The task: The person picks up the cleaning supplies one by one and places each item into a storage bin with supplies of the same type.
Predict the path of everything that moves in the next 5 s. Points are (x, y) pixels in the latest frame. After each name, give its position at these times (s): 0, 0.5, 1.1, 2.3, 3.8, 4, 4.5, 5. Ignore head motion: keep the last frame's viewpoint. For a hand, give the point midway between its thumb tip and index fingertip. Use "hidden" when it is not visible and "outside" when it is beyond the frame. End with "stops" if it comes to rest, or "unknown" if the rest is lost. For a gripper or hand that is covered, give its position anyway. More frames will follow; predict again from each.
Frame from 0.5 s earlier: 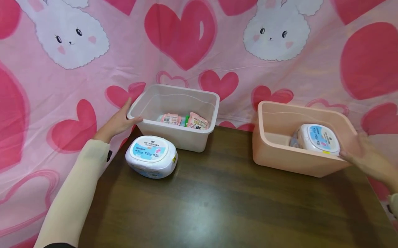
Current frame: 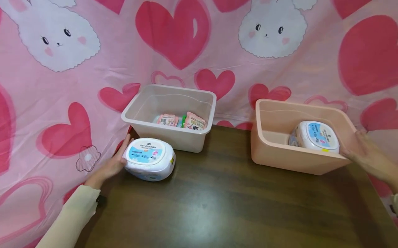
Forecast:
white wipes tub with blue label: (149, 159) (162, 162) (174, 166) (222, 151) (273, 117) (277, 116) (286, 114) (297, 117)
left hand: (126, 146) (144, 161) (162, 168) (207, 158) (266, 122) (274, 121) (286, 117) (302, 118)

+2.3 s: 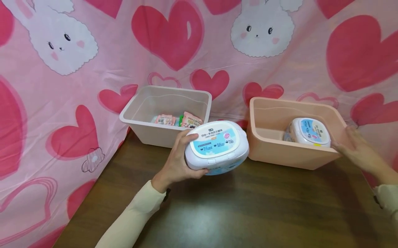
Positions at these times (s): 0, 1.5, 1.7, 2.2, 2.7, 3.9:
white wipes tub with blue label: (217, 147) (265, 113) (269, 112) (278, 111) (289, 113) (282, 125)
left hand: (203, 154) (258, 118) (266, 117) (277, 113) (293, 114) (291, 126)

